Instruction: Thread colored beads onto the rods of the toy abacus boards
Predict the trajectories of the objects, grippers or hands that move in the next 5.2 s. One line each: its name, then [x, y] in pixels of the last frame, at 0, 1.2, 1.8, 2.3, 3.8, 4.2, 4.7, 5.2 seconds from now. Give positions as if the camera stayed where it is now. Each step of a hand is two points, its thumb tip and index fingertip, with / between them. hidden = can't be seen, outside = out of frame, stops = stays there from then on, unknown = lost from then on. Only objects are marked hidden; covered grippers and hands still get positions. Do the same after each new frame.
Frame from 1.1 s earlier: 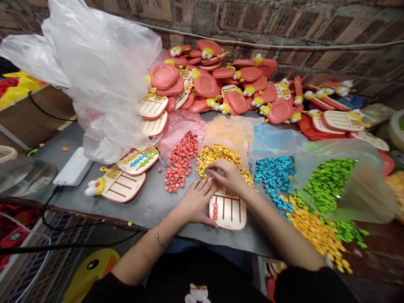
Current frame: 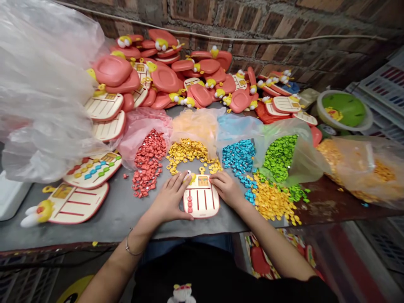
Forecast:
left hand: [194, 219]/[192, 176] [192, 223]/[192, 178] [192, 218]/[190, 193] [192, 223]/[190, 196] [193, 223]/[193, 191] [193, 223]/[193, 187] [193, 222]/[195, 197] [193, 220]/[196, 202]
right hand: [212, 184]/[208, 185] [203, 159]/[200, 162] [218, 183]/[216, 184] [212, 183]/[209, 187] [209, 183]/[208, 186] [198, 192]/[191, 184] [206, 164]/[201, 167] [208, 177]/[206, 180]

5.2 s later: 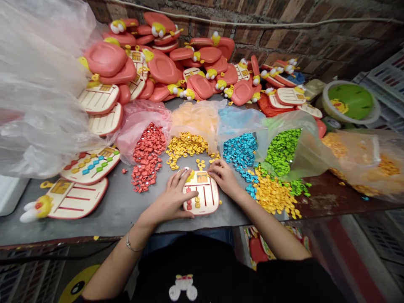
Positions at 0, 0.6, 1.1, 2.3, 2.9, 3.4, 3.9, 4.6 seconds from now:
blue bead: hidden hidden hidden hidden hidden [211, 185] [207, 205] [207, 205]
left hand: [194, 215]/[196, 196] [193, 216]/[196, 182] [193, 216]/[195, 193] [191, 213]/[195, 186] stops
right hand: [209, 172]/[207, 175] [195, 192]/[191, 184] [201, 161]/[198, 163] [226, 162]/[221, 160] [211, 175]/[208, 174] [211, 185]/[208, 186] [227, 169]/[222, 168] [215, 177]/[210, 176]

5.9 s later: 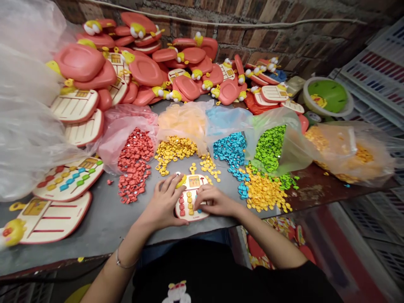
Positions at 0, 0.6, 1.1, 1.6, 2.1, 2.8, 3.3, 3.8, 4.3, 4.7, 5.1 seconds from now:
right hand: [200, 200]/[198, 205] [214, 168]/[210, 169] [192, 188]/[188, 188] [203, 179]/[199, 179] [203, 171]/[198, 172] [202, 180]/[197, 182] [199, 192]/[196, 192] [231, 170]/[226, 171] [202, 182]/[202, 186] [197, 189]/[193, 183] [232, 177]/[228, 170]

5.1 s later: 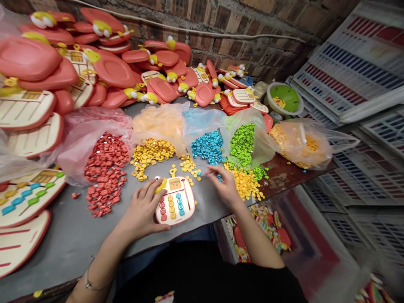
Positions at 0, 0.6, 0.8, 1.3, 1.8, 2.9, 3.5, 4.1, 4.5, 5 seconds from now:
left hand: [167, 224]/[166, 194] [171, 226]/[171, 191] [180, 223]/[181, 188] unknown
right hand: [209, 174]/[206, 168] [208, 173]/[205, 172] [183, 181]/[179, 181] [228, 156]/[226, 156] [212, 167]/[206, 164] [234, 153]/[231, 153] [181, 181]/[179, 182] [180, 180]/[181, 184] [191, 173]/[189, 174] [185, 172]/[182, 174]

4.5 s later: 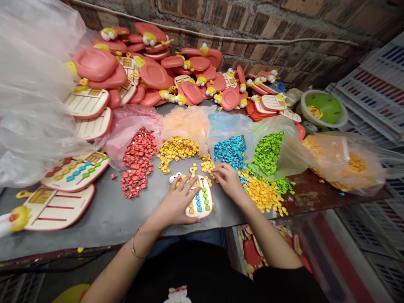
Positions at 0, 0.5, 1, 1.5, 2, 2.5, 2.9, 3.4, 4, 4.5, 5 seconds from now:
pink and cream toy abacus board: [198, 198] [197, 198] [197, 198] [197, 198] [197, 198] [197, 198] [196, 196] [207, 200] hidden hidden hidden
left hand: [200, 221]/[201, 190] [200, 220]/[201, 189] [200, 220]/[201, 189] [200, 221]/[201, 189] [200, 220]/[201, 189] [198, 222]/[201, 189] [195, 214]/[207, 192] [200, 222]/[195, 206] [193, 201]/[202, 185] [177, 190]/[185, 179] [174, 180]/[180, 175]
right hand: [212, 173]/[209, 174] [205, 171]/[202, 173] [205, 173]/[201, 174] [204, 179]/[200, 182] [200, 179]/[202, 180] [202, 181]/[201, 177] [201, 177]/[204, 180] [227, 190]/[220, 187] unknown

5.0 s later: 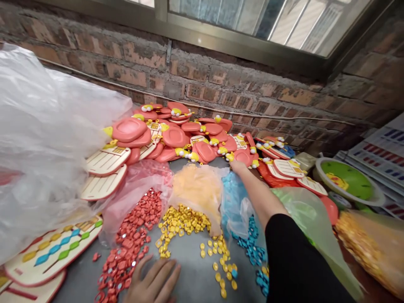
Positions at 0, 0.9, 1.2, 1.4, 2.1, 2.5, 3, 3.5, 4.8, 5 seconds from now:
pink and cream toy abacus board: [242, 157] [223, 271] outside outside outside outside outside outside outside outside
red bead: hidden hidden hidden hidden hidden hidden [196, 286] outside stops
left hand: [171, 283]/[181, 271] outside/[159, 274] outside/[168, 276] outside/[179, 299] outside/[173, 273] outside/[173, 268] outside/[170, 266] outside/[170, 266] outside/[172, 267] outside/[172, 268]
right hand: [230, 166]/[229, 166] [232, 226]/[233, 237] [183, 258]/[186, 270] [180, 250]/[177, 249] [183, 263]/[181, 263] [198, 274]/[196, 281] [196, 294]/[191, 262] outside [197, 269]/[197, 281] [198, 274]/[195, 274]

